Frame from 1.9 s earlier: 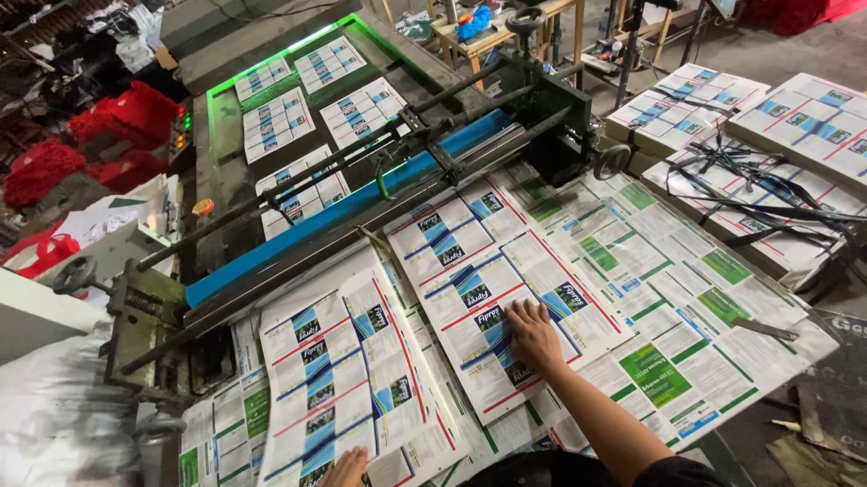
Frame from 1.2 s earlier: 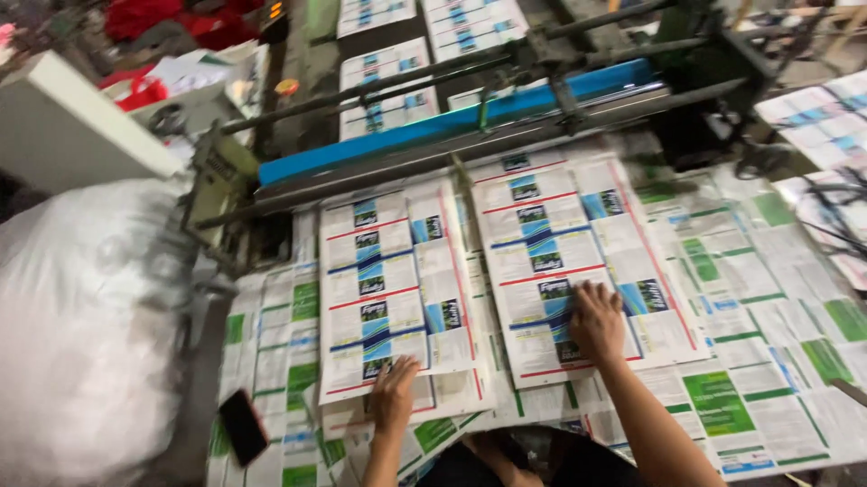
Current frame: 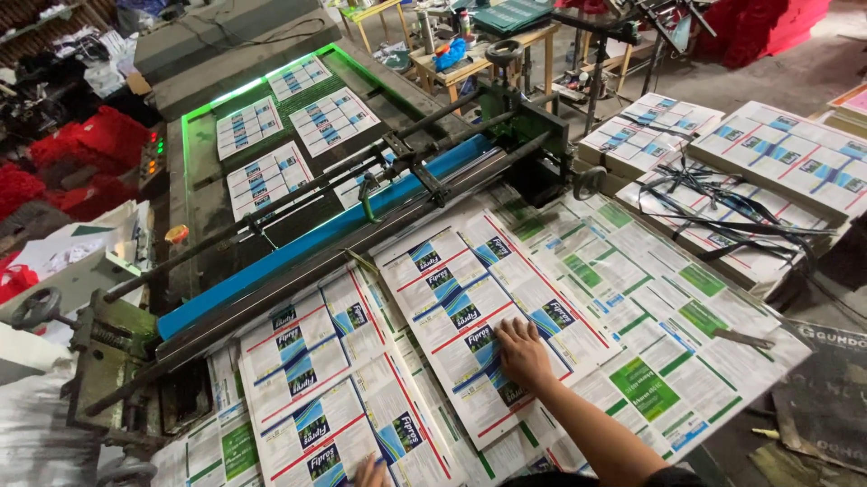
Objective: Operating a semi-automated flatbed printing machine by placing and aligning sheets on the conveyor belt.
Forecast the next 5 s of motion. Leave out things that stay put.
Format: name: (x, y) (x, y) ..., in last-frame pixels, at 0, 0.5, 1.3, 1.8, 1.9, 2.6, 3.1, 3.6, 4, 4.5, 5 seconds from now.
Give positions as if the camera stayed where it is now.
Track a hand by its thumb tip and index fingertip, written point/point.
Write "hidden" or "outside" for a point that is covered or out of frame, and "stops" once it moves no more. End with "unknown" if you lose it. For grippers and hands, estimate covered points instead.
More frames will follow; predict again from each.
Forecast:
printed Fipros sheet: (485, 318) (485, 318) (491, 301) (471, 309) (469, 309) (419, 321) (352, 188) stops
printed Fipros sheet: (345, 433) (345, 433) (345, 433) (345, 433) (345, 433) (345, 433) (287, 468) (308, 421) (317, 414) (320, 388) (277, 224)
left hand: (389, 470)/(384, 448) outside/(390, 478) outside outside outside outside outside outside outside/(380, 477) (362, 458)/(369, 433) (375, 445)/(372, 425)
right hand: (502, 349)/(497, 324) (521, 415)/(510, 376) (524, 370)/(510, 372) (533, 394)/(510, 384) (529, 389)/(508, 380) (505, 353)/(487, 348) (481, 355)/(478, 323) (484, 359)/(486, 326) (480, 361)/(483, 330) (479, 357)/(482, 325) (480, 362)/(482, 332)

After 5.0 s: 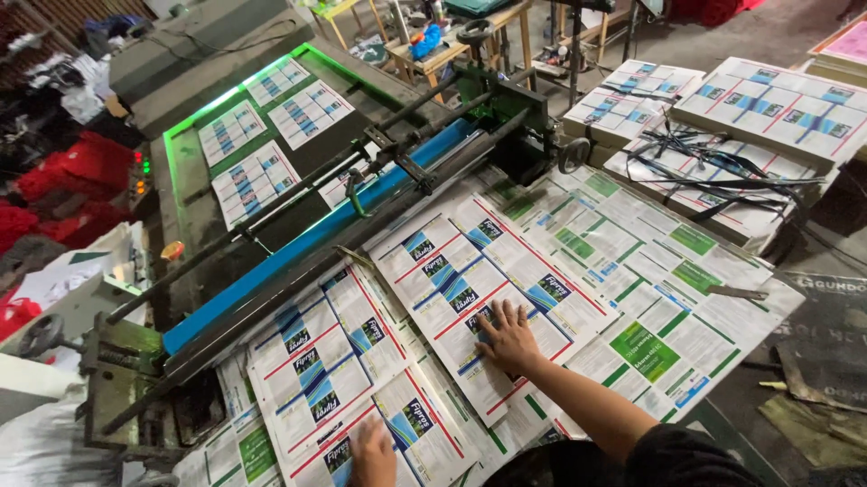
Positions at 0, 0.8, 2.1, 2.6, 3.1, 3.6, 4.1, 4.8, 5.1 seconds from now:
printed Fipros sheet: (485, 298) (485, 298) (473, 291) (460, 287) (454, 282) (324, 180) stops
printed Fipros sheet: (373, 446) (373, 446) (373, 446) (373, 446) (373, 446) (373, 446) (248, 474) (238, 431) (254, 390)
left hand: (386, 435)/(381, 417) outside/(413, 473) outside/(411, 484) outside outside outside outside/(389, 482) (386, 450)/(386, 441) (372, 419)/(375, 412)
right hand: (478, 345)/(477, 315) (528, 393)/(512, 372) (533, 363)/(514, 360) (514, 356)/(499, 353) (510, 353)/(494, 347) (507, 344)/(482, 323) (496, 336)/(483, 312) (493, 329)/(482, 312) (496, 328)/(486, 310)

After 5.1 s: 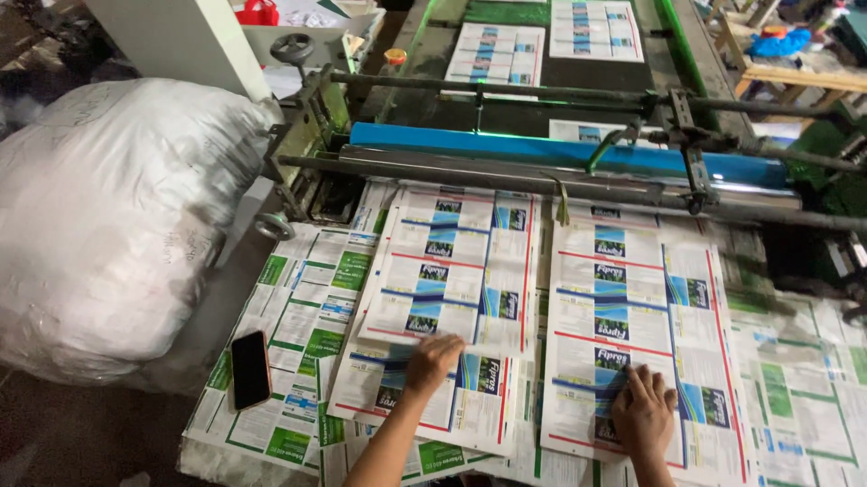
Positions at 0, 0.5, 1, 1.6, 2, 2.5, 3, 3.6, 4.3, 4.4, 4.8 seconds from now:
printed Fipros sheet: (454, 268) (651, 166) stops
printed Fipros sheet: (634, 338) (634, 338) (634, 338) (658, 338) (647, 353) (644, 332) (646, 324) (655, 309) (648, 140) stops
printed Fipros sheet: (420, 395) (420, 395) (420, 395) (420, 395) (420, 395) (420, 395) (420, 395) (420, 395) (472, 341) (477, 352) (485, 333)
left hand: (456, 346)/(463, 344) (465, 398)/(463, 379) (448, 436)/(446, 406) (435, 420)/(431, 414) (441, 429)/(437, 425) (440, 428)/(433, 424) (442, 436)/(437, 424) (441, 434)/(435, 426) (422, 413)/(425, 400) (428, 422)/(434, 408) (444, 420)/(454, 407)
right hand: (624, 388)/(630, 364) (622, 396)/(630, 368) (608, 465)/(625, 427) (636, 432)/(630, 433) (621, 463)/(603, 442) (616, 427)/(606, 404) (615, 412)/(603, 390) (612, 395)/(602, 366) (601, 393)/(611, 368) stops

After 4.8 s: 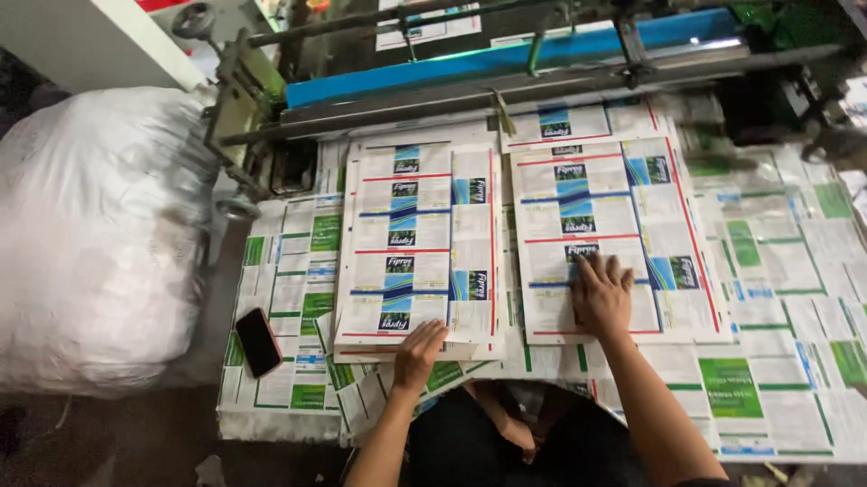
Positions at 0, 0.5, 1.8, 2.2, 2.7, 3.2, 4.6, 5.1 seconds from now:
printed Fipros sheet: (417, 243) (404, 207) (396, 33) stops
printed Fipros sheet: (607, 243) (607, 243) (607, 243) (616, 248) (602, 220) (601, 198) (524, 16) (524, 16)
printed Fipros sheet: hidden (398, 307) (398, 307) (398, 307) (398, 307) (398, 307) (407, 255) (404, 220)
left hand: (437, 338)/(443, 325) (439, 288)/(447, 279) (446, 366)/(439, 346) (437, 355)/(435, 348) (437, 356)/(434, 354) (435, 359)/(432, 359) (438, 343)/(447, 334) (437, 292)/(447, 285)
right hand: (574, 282)/(578, 254) (576, 278)/(582, 252) (597, 340)/(591, 318) (621, 326)/(598, 316) (604, 314)/(585, 300) (593, 281)/(578, 261) (585, 289)/(584, 261) (584, 280)/(583, 250)

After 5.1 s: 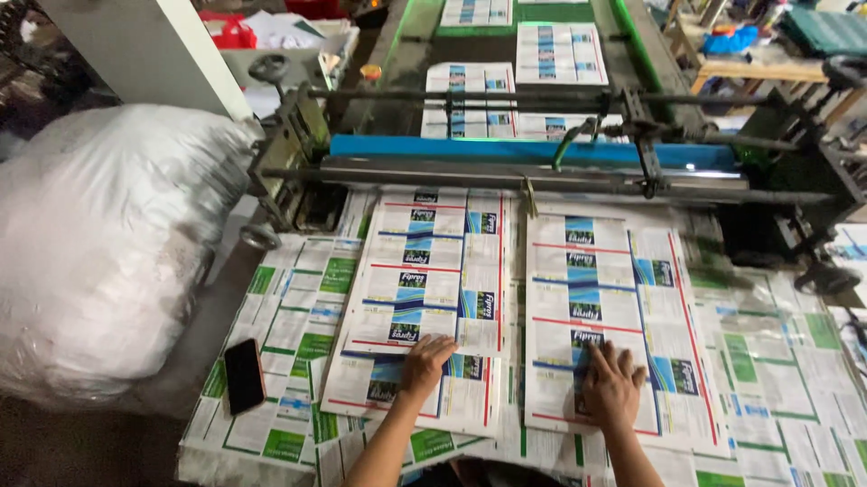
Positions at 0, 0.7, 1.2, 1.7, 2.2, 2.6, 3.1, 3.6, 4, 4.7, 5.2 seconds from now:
printed Fipros sheet: (427, 271) (507, 116) stops
printed Fipros sheet: (610, 322) (610, 322) (610, 322) (619, 326) (634, 339) (628, 324) (641, 305) (634, 123) stops
printed Fipros sheet: (406, 390) (406, 390) (406, 390) (406, 390) (406, 390) (406, 390) (406, 390) (406, 390) (495, 334) (477, 299) (484, 260)
left hand: (444, 348)/(456, 344) (450, 378)/(455, 361) (447, 433)/(444, 402) (439, 415)/(437, 407) (436, 417)/(433, 414) (436, 415)/(433, 414) (432, 422)/(428, 418) (434, 427)/(431, 416) (426, 405)/(428, 397) (457, 400)/(469, 391) (460, 347)/(471, 341)
right hand: (590, 368)/(593, 338) (592, 395)/(590, 370) (589, 447)/(597, 405) (611, 422)/(604, 419) (612, 447)/(601, 430) (611, 425)/(596, 403) (600, 391)/(591, 370) (607, 377)/(619, 349) (601, 375)/(611, 349) (609, 369)/(617, 347) (608, 367)/(618, 346)

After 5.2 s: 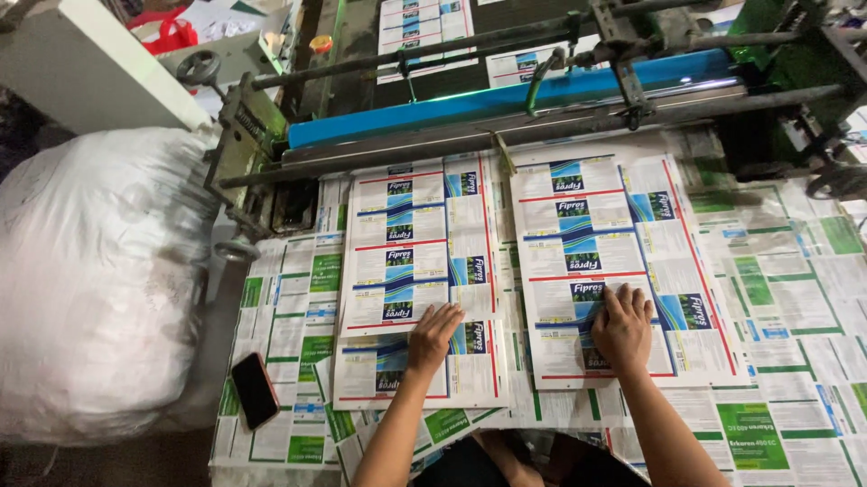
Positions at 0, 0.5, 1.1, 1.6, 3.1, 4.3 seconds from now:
printed Fipros sheet: (417, 246) (449, 231) stops
printed Fipros sheet: (610, 271) (610, 271) (610, 271) (601, 259) (592, 234) (582, 178)
printed Fipros sheet: (413, 368) (413, 368) (413, 368) (413, 368) (413, 368) (409, 316)
left hand: (452, 319)/(462, 311) (456, 318)/(456, 303) (445, 405)/(439, 377) (438, 394)/(436, 387) (434, 397)/(430, 394) (433, 377)/(441, 369)
right hand: (603, 308)/(609, 285) (601, 313)/(611, 288) (609, 389)/(612, 348) (615, 374)/(610, 362) (602, 324)/(589, 306) (600, 310)/(599, 282)

